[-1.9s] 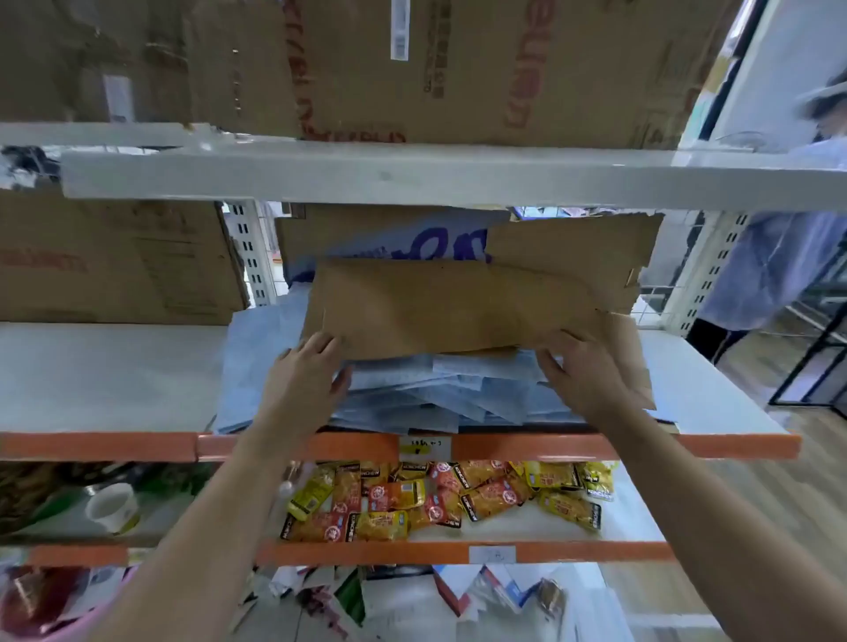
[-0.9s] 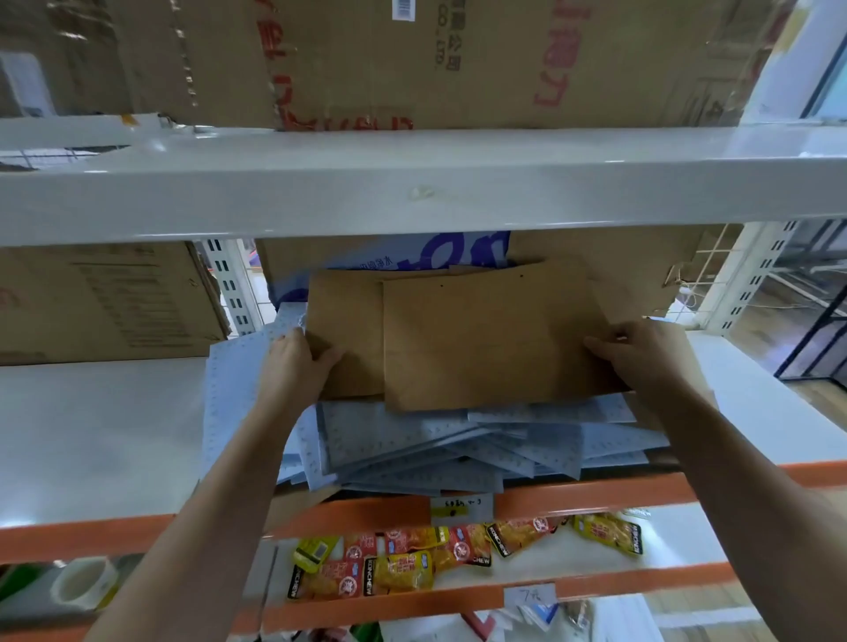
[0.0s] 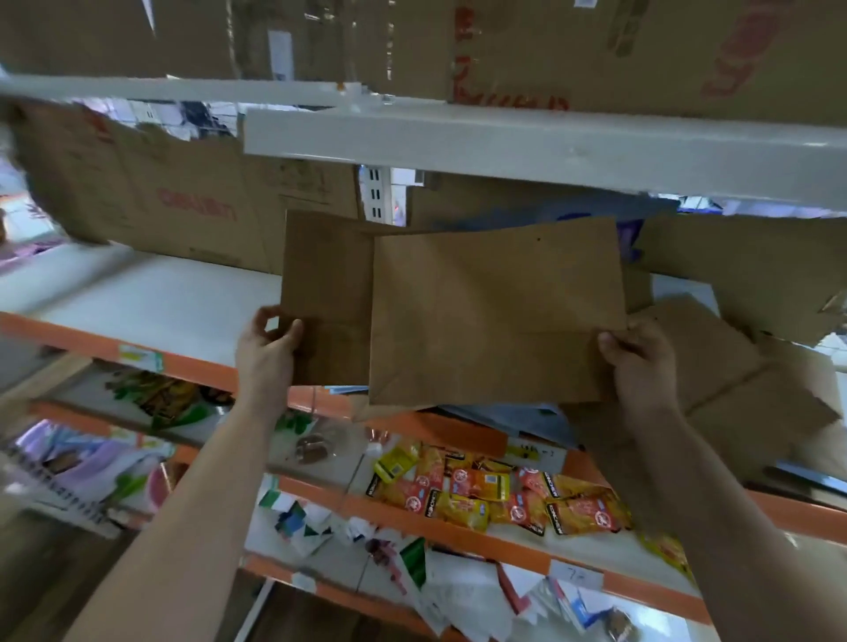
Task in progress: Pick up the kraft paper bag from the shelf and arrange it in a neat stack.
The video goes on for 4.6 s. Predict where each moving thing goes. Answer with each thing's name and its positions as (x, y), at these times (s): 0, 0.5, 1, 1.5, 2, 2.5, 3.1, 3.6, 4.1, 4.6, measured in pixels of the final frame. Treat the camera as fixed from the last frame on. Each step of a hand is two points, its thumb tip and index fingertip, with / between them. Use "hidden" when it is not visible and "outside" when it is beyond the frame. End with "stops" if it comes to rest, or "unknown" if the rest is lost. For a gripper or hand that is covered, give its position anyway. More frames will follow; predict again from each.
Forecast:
kraft paper bag: (496, 315) (396, 304) (349, 265) (304, 268) (235, 292) (221, 300) (199, 294) (195, 301) (190, 302) (187, 285)
kraft paper bag: (337, 302) (210, 299) (174, 257) (138, 255) (68, 268) (59, 264) (35, 251) hidden hidden hidden
left hand: (300, 319)/(296, 310) (160, 314)/(155, 302) (146, 273)/(140, 263) (114, 269)/(110, 262) (44, 271)/(42, 270) (47, 261)/(27, 271) (7, 265)/(14, 268) outside outside (66, 264)/(75, 260)
right hand: (600, 336)/(604, 337) (465, 307)/(471, 301) (382, 267)/(386, 266) (308, 263)/(304, 260) (199, 283)/(197, 279) (166, 281)/(171, 278) (131, 271)/(145, 273) (116, 274)/(142, 265) (76, 288)/(110, 278) (144, 282)/(161, 278)

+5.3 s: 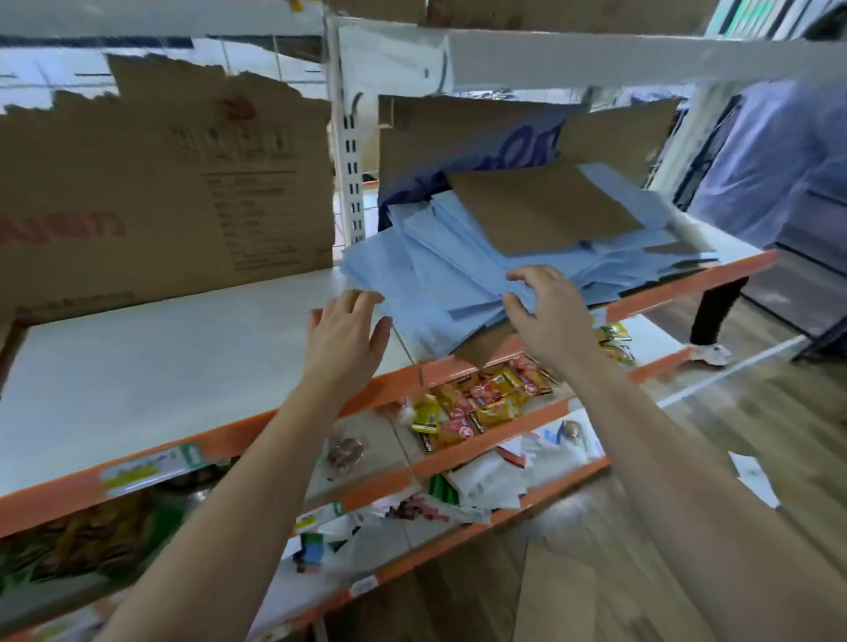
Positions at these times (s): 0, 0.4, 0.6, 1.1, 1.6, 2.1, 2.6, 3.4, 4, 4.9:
kraft paper bag: (543, 208) (543, 208) (543, 208) (522, 220) (534, 213) (545, 217) (545, 217) (529, 225) (388, 255) (336, 289)
light blue tote bag: (483, 252) (483, 252) (483, 252) (483, 252) (483, 252) (494, 267) (495, 266) (452, 258) (261, 323) (204, 344)
left hand: (383, 319)/(376, 301) (462, 264)/(451, 252) (481, 241)/(471, 232) (499, 212)/(482, 209) (508, 229)/(488, 219) (517, 238)/(476, 245) (511, 242)/(498, 264) (441, 263)/(440, 284) (247, 326)/(221, 334) (189, 340)/(168, 353)
right hand: (507, 292)/(507, 276) (565, 260)/(564, 246) (587, 241)/(587, 241) (589, 223)/(617, 219) (624, 200)/(632, 195) (637, 203)/(640, 201) (636, 207)/(637, 205) (629, 214)/(626, 215) (492, 244)/(498, 250) (411, 262)/(412, 261)

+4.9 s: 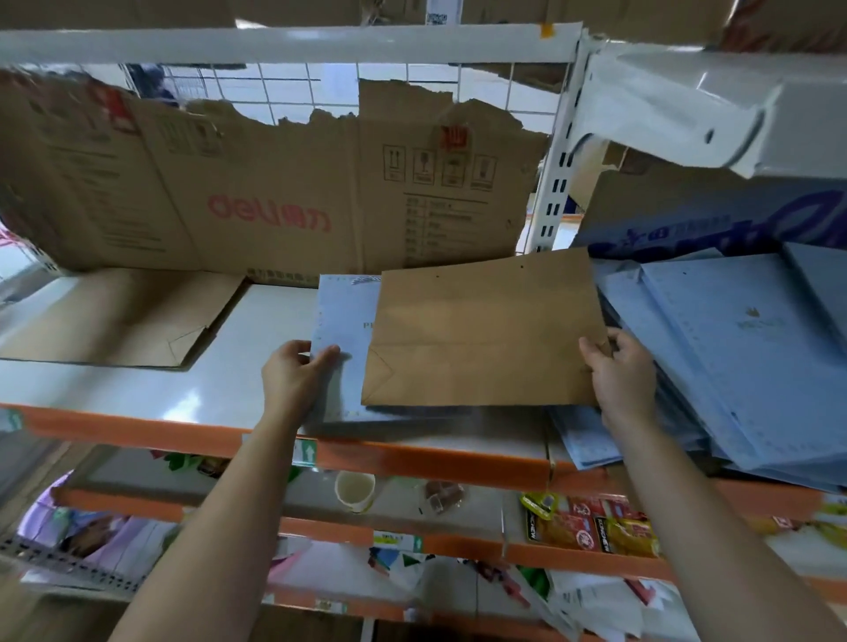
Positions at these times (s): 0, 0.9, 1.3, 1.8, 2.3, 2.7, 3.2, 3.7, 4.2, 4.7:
kraft paper bag: (486, 334) (455, 372) (430, 365) (309, 323) (195, 315) (186, 322) (178, 321) (182, 313) stops
light blue tote bag: (351, 347) (327, 341) (313, 338) (376, 344) stops
left hand: (338, 343)/(321, 347) (318, 346)/(287, 360) (298, 342)/(276, 344) (99, 326)/(106, 327) outside/(3, 326) outside/(3, 327) outside/(4, 331) (23, 324)/(39, 318) (225, 358)/(239, 341) (491, 550)/(496, 517)
right hand: (582, 336)/(584, 334) (528, 373)/(533, 372) (504, 366)/(506, 362) (344, 319)/(353, 319) (198, 310)/(214, 303) (175, 325)/(203, 309) (140, 342)/(175, 332) (152, 334)/(184, 318) (339, 388)/(365, 371) outside/(721, 631)

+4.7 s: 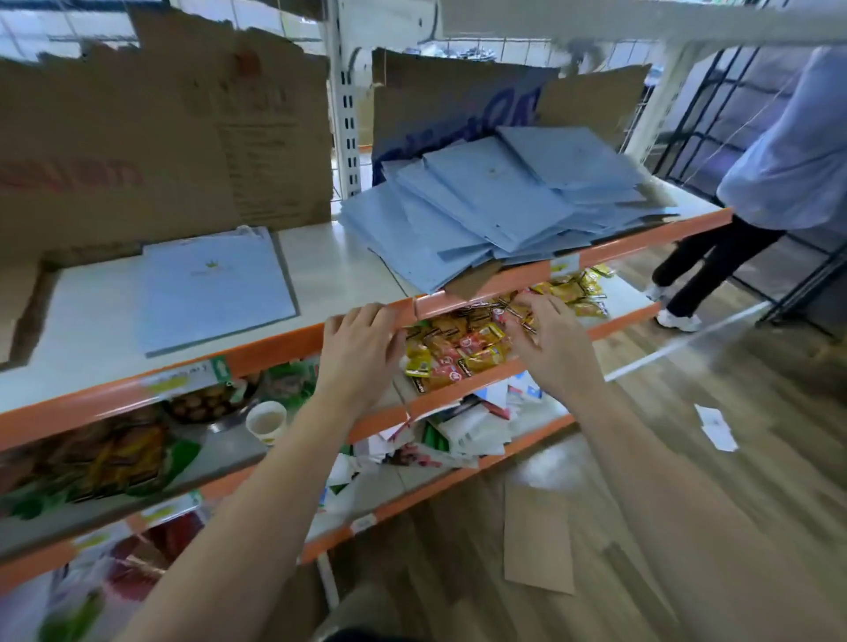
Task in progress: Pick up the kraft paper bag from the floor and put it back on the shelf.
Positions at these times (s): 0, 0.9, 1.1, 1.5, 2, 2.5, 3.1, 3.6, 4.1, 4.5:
kraft paper bag: (539, 536) (539, 536) (539, 536) (539, 536) (539, 536) (531, 549) (583, 467) (698, 374) (686, 296) (629, 233)
left hand: (398, 330)/(394, 317) (561, 331)/(551, 322) (583, 363)/(570, 353) (562, 445)/(552, 437) (519, 493)/(514, 484) (512, 494)/(506, 487) (554, 454)/(545, 443) (658, 339)/(638, 316) (648, 272)/(643, 268) (580, 219)/(587, 227)
right hand: (511, 321)/(516, 304) (638, 329)/(635, 318) (651, 360)/(645, 350) (609, 432)/(604, 422) (559, 486)/(557, 479) (557, 511)/(556, 499) (597, 453)/(594, 446) (693, 330)/(697, 325) (698, 253)/(690, 234) (674, 247)/(683, 224)

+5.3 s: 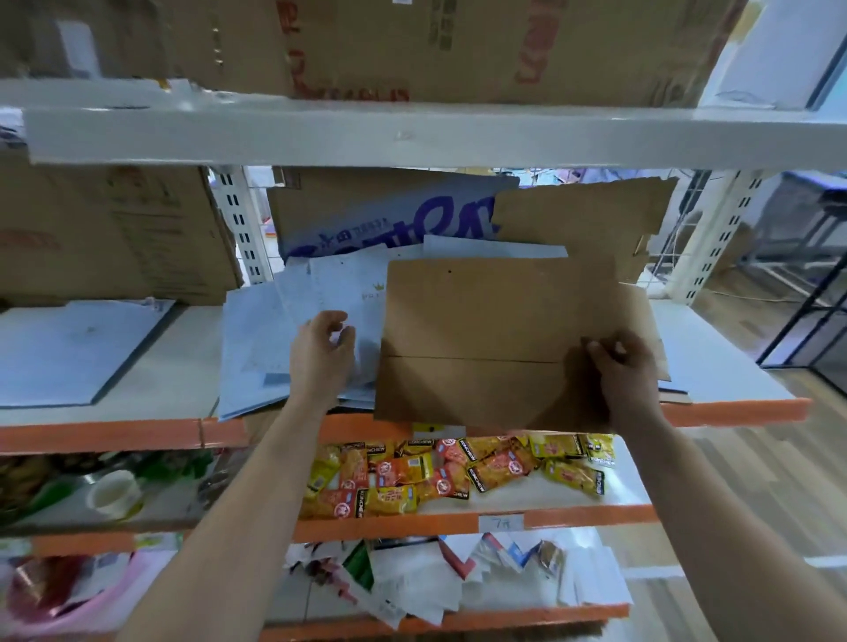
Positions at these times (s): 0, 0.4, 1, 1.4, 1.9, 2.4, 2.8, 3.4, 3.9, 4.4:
kraft paper bag: (500, 344) (479, 335) (417, 319) (283, 321) (131, 364) (113, 377) (121, 371) (106, 368) (20, 341) outside
light blue tote bag: (360, 304) (352, 313) (282, 297) (109, 330) outside (14, 335) (35, 341) (16, 333) (33, 340) (49, 348)
left hand: (347, 326)/(342, 316) (360, 342)/(322, 339) (248, 307)/(240, 309) (106, 350)/(72, 353) outside (15, 351)/outside (35, 352)/(10, 358) (11, 352)/outside outside outside
right hand: (587, 346)/(597, 357) (569, 339)/(571, 335) (508, 317)/(509, 316) (383, 299)/(381, 307) (228, 334)/(245, 342) (200, 349)/(215, 352) (199, 341)/(212, 346) (167, 333)/(184, 337) (58, 302)/(87, 303) outside

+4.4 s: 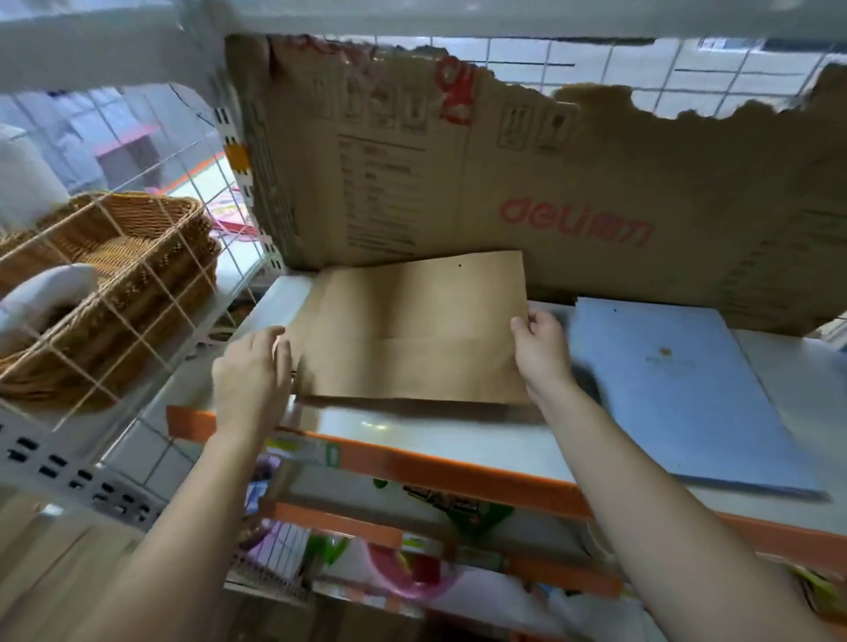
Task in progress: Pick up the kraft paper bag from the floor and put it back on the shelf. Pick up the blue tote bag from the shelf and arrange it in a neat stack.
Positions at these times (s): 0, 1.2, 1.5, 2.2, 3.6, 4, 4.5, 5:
kraft paper bag: (413, 331) (390, 325) (388, 325) (378, 327) (378, 327) hidden hidden hidden
light blue tote bag: (682, 390) (682, 390) (682, 390) (660, 387) (581, 356) stops
left hand: (283, 344)/(279, 338) (275, 351)/(277, 351) (294, 356)/(296, 346) (598, 408)/(588, 392) (736, 408)/(726, 379) outside outside outside
right hand: (514, 317)/(515, 309) (414, 390)/(450, 344) (427, 385)/(453, 345) (719, 465)/(736, 440) (842, 453)/(843, 432) outside outside outside

